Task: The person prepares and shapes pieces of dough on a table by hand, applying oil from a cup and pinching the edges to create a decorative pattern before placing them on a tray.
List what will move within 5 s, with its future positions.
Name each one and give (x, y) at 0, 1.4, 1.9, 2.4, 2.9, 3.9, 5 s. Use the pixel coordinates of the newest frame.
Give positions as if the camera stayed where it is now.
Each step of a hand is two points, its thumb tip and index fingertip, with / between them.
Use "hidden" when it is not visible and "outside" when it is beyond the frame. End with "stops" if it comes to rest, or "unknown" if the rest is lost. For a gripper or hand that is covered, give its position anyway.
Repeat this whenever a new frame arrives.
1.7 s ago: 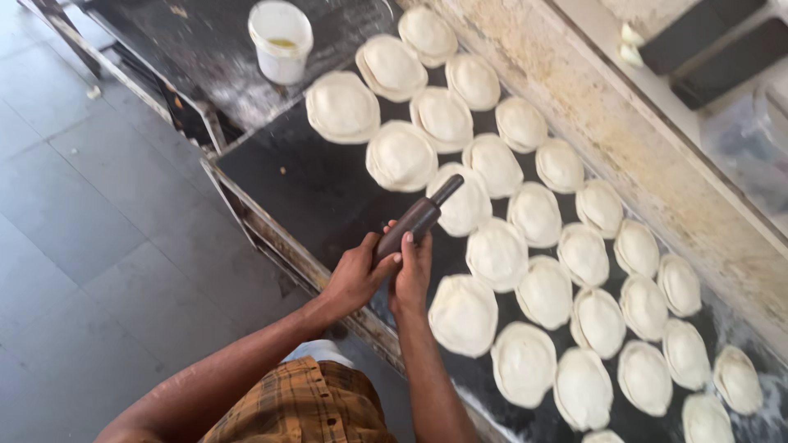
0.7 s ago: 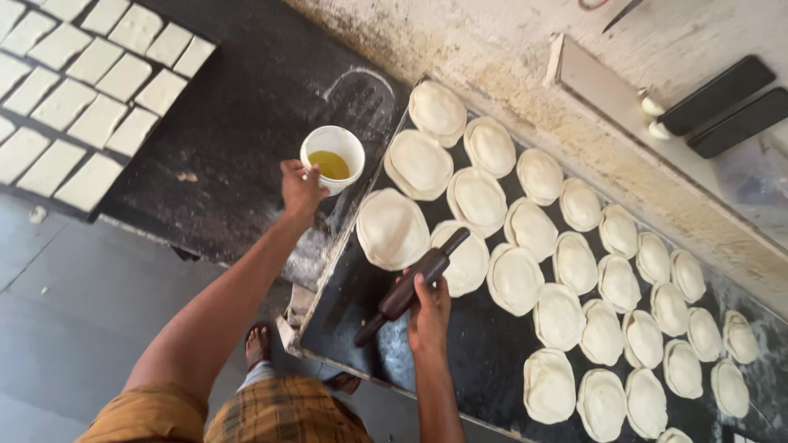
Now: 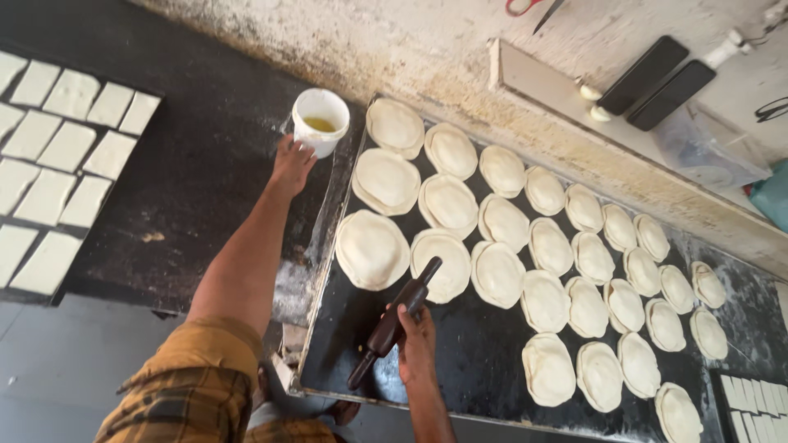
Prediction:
dark wooden rolling pin: (396, 320) (342, 173) (342, 162) stops
baking tray of wide dough rectangles: (49, 166) (49, 166) (3, 164) (29, 151) (46, 148) (85, 141) hidden
round filled dough pie: (372, 250) (372, 250) (372, 250) (372, 250) (372, 250) (377, 259) (398, 312)
left hand: (309, 145)/(293, 128) (330, 210)/(323, 191) (73, 287)/outside (68, 257)/outside (95, 220)/(91, 215) (343, 240)/(327, 244) (357, 305)/(346, 269)
right hand: (401, 307)/(405, 299) (416, 337)/(412, 329) (423, 334)/(417, 326) (417, 338)/(410, 332) (428, 332)/(421, 328) (380, 235)/(390, 227) (438, 300)/(441, 293)

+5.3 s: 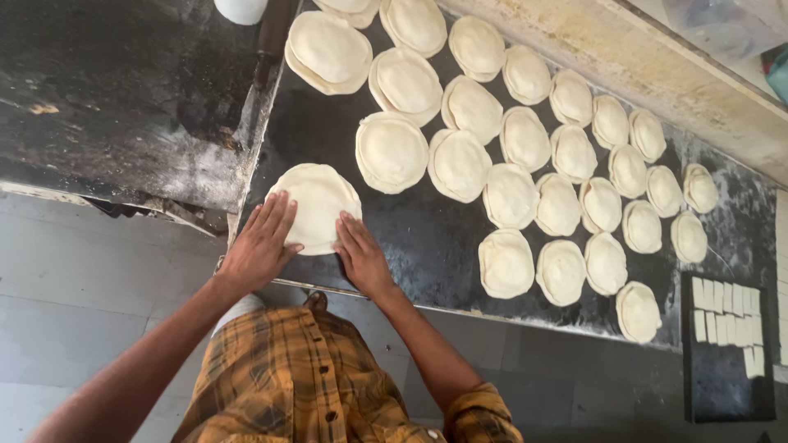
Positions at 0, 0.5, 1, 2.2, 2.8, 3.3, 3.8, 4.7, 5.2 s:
round filled dough pie: (314, 209) (333, 234) (333, 229) (332, 227) (335, 226) (335, 226) (327, 219) (324, 212) (325, 211)
left hand: (303, 248)/(294, 205) (333, 287)/(347, 250) (332, 232)/(330, 194) (323, 223)/(329, 188) (315, 244)/(305, 199) (309, 241)/(294, 198) (358, 201)/(367, 196) (372, 198)/(364, 198) (375, 191)/(367, 196)
right hand: (338, 253)/(340, 228) (353, 277)/(352, 259) (340, 256)/(353, 218) (338, 236)/(349, 189) (358, 250)/(373, 200) (369, 236)/(379, 201) (363, 215)/(374, 206) (365, 220)/(372, 213) (370, 236)/(373, 222)

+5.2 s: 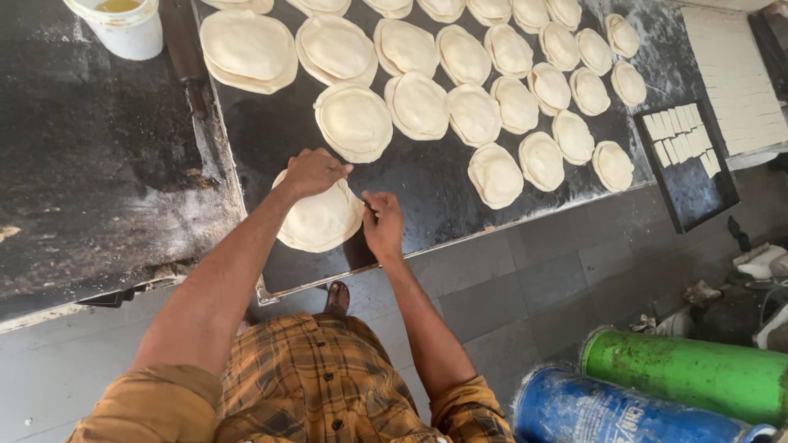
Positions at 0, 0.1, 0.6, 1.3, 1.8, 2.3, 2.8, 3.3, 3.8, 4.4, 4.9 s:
round filled dough pie: (316, 208) (317, 205) (316, 205) (314, 207) (312, 205) (313, 202) (321, 200) (325, 204) (348, 217) (341, 220) (342, 217)
left hand: (350, 167)/(343, 176) (350, 167)/(343, 178) (349, 165)/(342, 178) (349, 163)/(342, 177) (349, 160)/(341, 174) (349, 160)/(342, 173) (329, 177)/(317, 162) (327, 191)/(325, 162) (330, 212)/(306, 201) (306, 212)/(288, 211) (306, 210)/(288, 208)
right hand: (364, 212)/(362, 197) (360, 206)/(364, 194) (362, 219)/(360, 205) (357, 223)/(365, 214) (343, 246)/(342, 225) (342, 232)/(345, 224) (349, 214)/(371, 203) (344, 212)/(364, 201) (372, 195)/(377, 176) (383, 211)/(376, 199) (379, 205)/(381, 198)

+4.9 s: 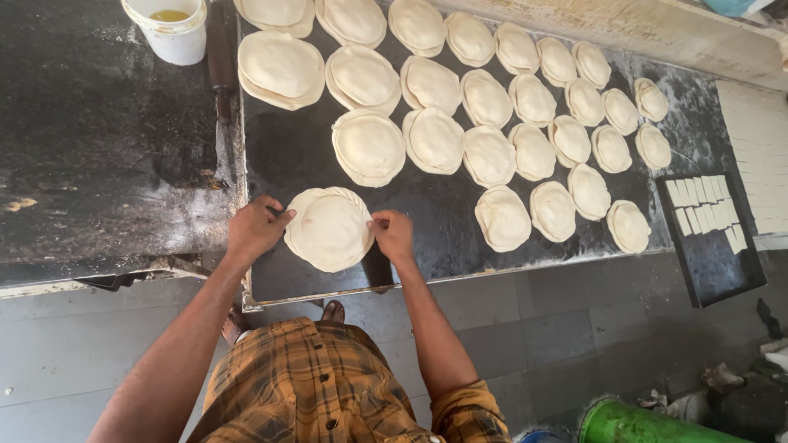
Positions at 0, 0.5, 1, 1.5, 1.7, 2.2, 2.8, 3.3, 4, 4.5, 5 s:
round filled dough pie: (329, 228) (328, 227) (326, 226) (327, 224) (326, 223) (324, 219) (323, 213) (324, 211) (322, 215) (325, 218) (325, 222)
left hand: (292, 215)/(277, 211) (292, 214)/(277, 211) (293, 213)/(277, 209) (294, 213)/(279, 210) (292, 212)/(277, 209) (290, 211)/(276, 207) (289, 208)/(277, 204) (288, 205)/(277, 204) (329, 194)/(319, 172) (332, 213)/(334, 188) (298, 220)/(259, 196)
right hand: (368, 221)/(372, 216) (374, 236)/(375, 225) (369, 255)/(364, 235) (365, 244)/(366, 235) (360, 254)/(358, 239) (350, 254)/(354, 240) (340, 251)/(345, 239) (346, 250)/(354, 249) (356, 219)/(370, 215) (342, 220)/(363, 212) (369, 197)/(373, 192)

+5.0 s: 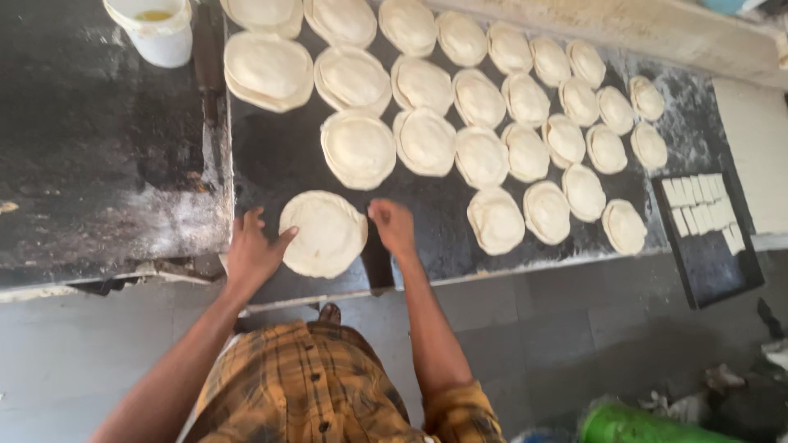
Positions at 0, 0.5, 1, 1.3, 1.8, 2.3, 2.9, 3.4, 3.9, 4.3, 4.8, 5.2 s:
round filled dough pie: (323, 233) (322, 231) (326, 231) (323, 231) (324, 227) (321, 223) (318, 221) (316, 215) (319, 213) (324, 218) (323, 223) (342, 222)
left hand: (295, 231)/(257, 208) (289, 225)/(263, 215) (292, 227)/(269, 217) (293, 227)/(270, 217) (290, 224)/(270, 216) (287, 220)/(270, 213) (282, 220)/(269, 215) (281, 216)/(270, 209) (283, 215)/(272, 209) (328, 202)/(320, 175) (325, 215)/(325, 180) (297, 224)/(276, 211)
right hand: (367, 206)/(372, 201) (358, 226)/(363, 219) (367, 235)/(374, 224) (363, 246)/(360, 234) (363, 240)/(370, 234) (357, 245)/(367, 236) (355, 250)/(369, 240) (333, 263)/(336, 244) (335, 255)/(335, 247) (352, 231)/(375, 225) (342, 227)/(366, 216) (388, 201)/(388, 192)

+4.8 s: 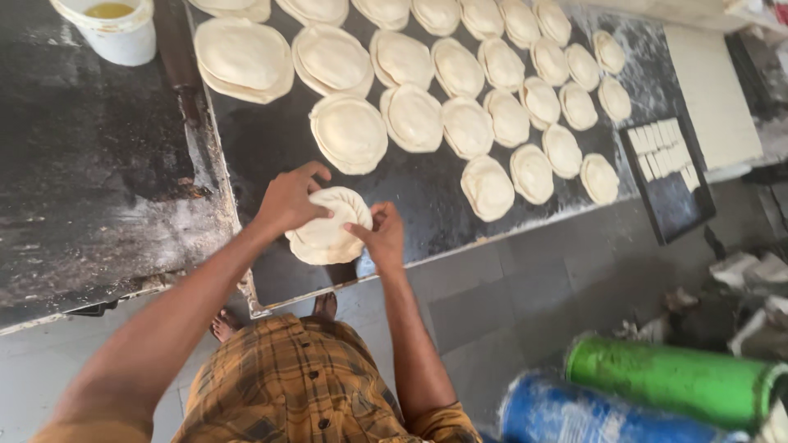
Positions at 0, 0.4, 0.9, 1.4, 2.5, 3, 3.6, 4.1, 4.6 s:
round filled dough pie: (329, 225) (343, 219) (343, 222) (343, 220) (340, 215) (339, 215) (338, 212) (336, 209) (334, 207)
left hand: (329, 217)/(324, 179) (299, 228)/(273, 216) (297, 228)/(282, 226) (294, 222)/(284, 224) (290, 216)/(282, 221) (290, 216)/(283, 221) (289, 213)/(283, 218) stops
right hand: (346, 225)/(368, 211) (385, 191)/(384, 181) (368, 200)/(372, 194) (380, 206)/(381, 193) (380, 232)/(372, 217) (376, 224)/(373, 217) (373, 223)/(378, 217) (379, 228)/(385, 215) (366, 248)/(362, 230)

